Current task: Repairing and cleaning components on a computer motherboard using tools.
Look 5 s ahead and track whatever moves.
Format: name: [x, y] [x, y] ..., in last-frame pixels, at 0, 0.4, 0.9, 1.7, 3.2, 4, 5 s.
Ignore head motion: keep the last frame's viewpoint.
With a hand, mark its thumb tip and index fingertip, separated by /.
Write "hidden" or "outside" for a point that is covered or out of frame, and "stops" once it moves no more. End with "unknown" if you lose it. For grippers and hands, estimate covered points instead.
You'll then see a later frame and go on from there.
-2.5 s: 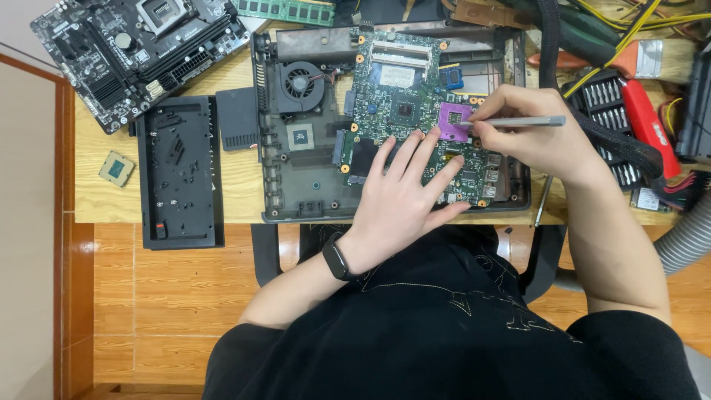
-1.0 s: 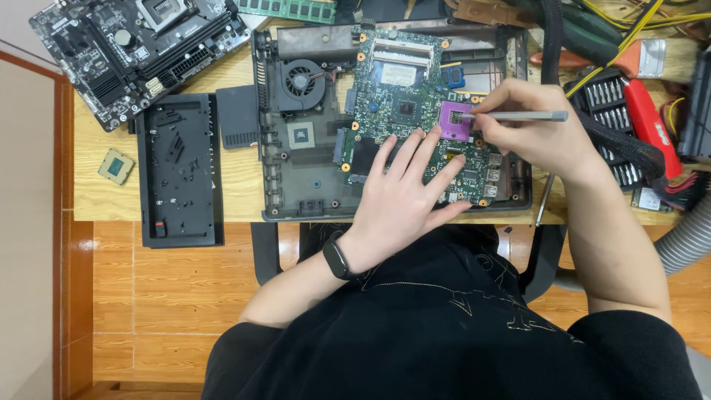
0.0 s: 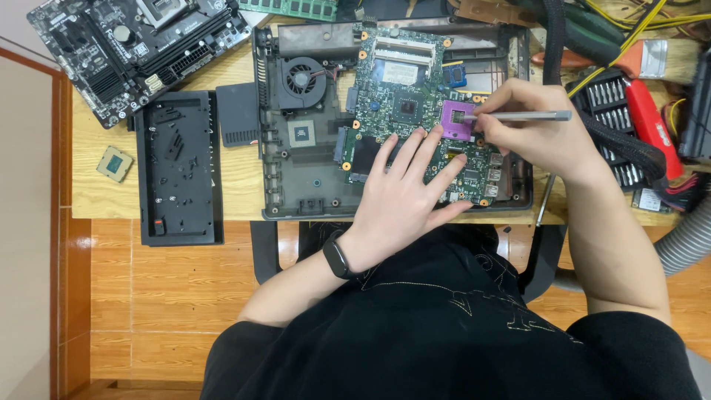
silver metal precision knife: [518, 116] [517, 114] [518, 116] [529, 76] [490, 97] [492, 99] [517, 87]
right hand: [480, 122]/[482, 116] [479, 121]/[479, 113] [482, 121]/[480, 113] [491, 102]/[484, 92] [462, 117]/[462, 104] [466, 116]/[466, 104] [483, 104]/[489, 98]

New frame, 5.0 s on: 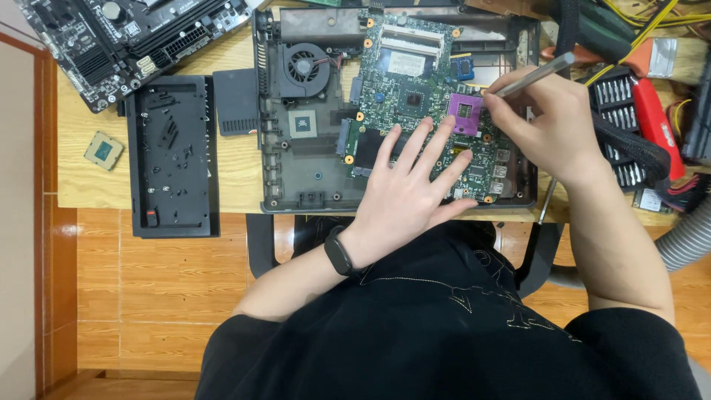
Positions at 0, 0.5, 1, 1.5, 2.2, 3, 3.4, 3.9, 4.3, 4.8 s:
silver metal precision knife: [524, 81] [514, 85] [508, 91] [513, 84] [514, 92] [520, 84] [515, 89] [524, 79] [510, 90] [510, 93]
right hand: [489, 98]/[495, 91] [482, 99]/[488, 93] [479, 109]/[482, 98] [481, 101]/[486, 92] [479, 107]/[483, 97] [483, 101]/[490, 94] [481, 105]/[485, 96] [487, 98]/[489, 91] [479, 104]/[485, 94] [479, 112]/[482, 99]

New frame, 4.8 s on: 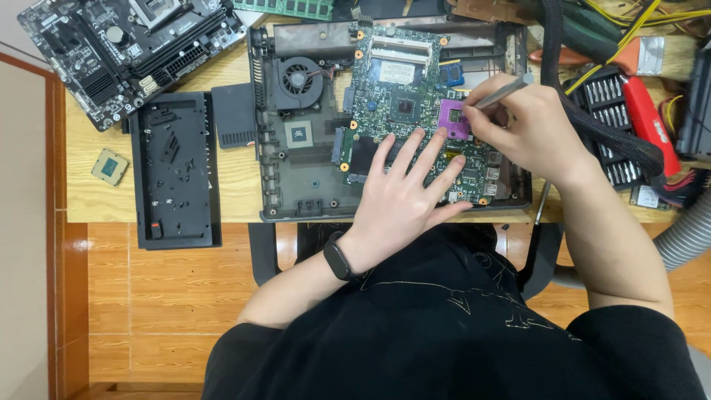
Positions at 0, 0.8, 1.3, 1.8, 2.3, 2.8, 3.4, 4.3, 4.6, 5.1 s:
silver metal precision knife: [497, 97] [499, 95] [497, 101] [498, 101] [516, 75] [516, 128] [490, 162] [556, 100] [515, 49] [484, 61]
right hand: [468, 116]/[471, 103] [466, 112]/[471, 103] [466, 120]/[469, 109] [466, 119]/[469, 108] [478, 98]/[480, 87] [473, 122]/[489, 113] [461, 148]/[472, 136] [508, 102]/[511, 83] [490, 70]/[480, 64] [477, 75]/[472, 57]

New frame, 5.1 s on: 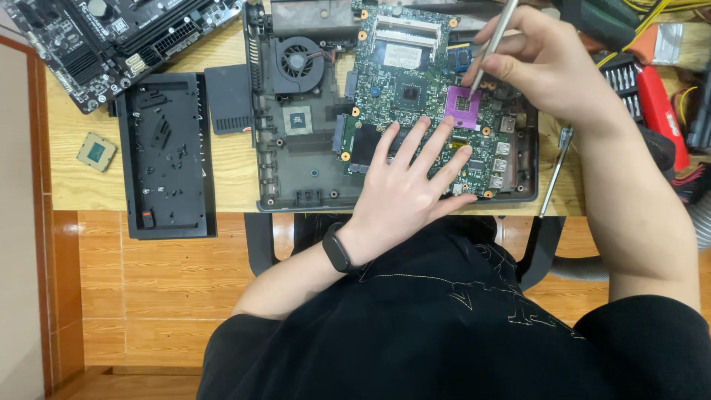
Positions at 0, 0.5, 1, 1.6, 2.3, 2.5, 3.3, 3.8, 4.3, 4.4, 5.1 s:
silver metal precision knife: [493, 44] [490, 47] [487, 48] [487, 50] [488, 53] [489, 53] [539, 74] [528, 107] [526, 112] stops
right hand: [486, 60]/[481, 41] [480, 64]/[477, 50] [477, 67]/[478, 51] [476, 71]/[478, 52] [477, 76]/[477, 51] [477, 75]/[476, 51] [503, 94]/[520, 77] [490, 114]/[498, 106] [487, 115]/[492, 106] stops

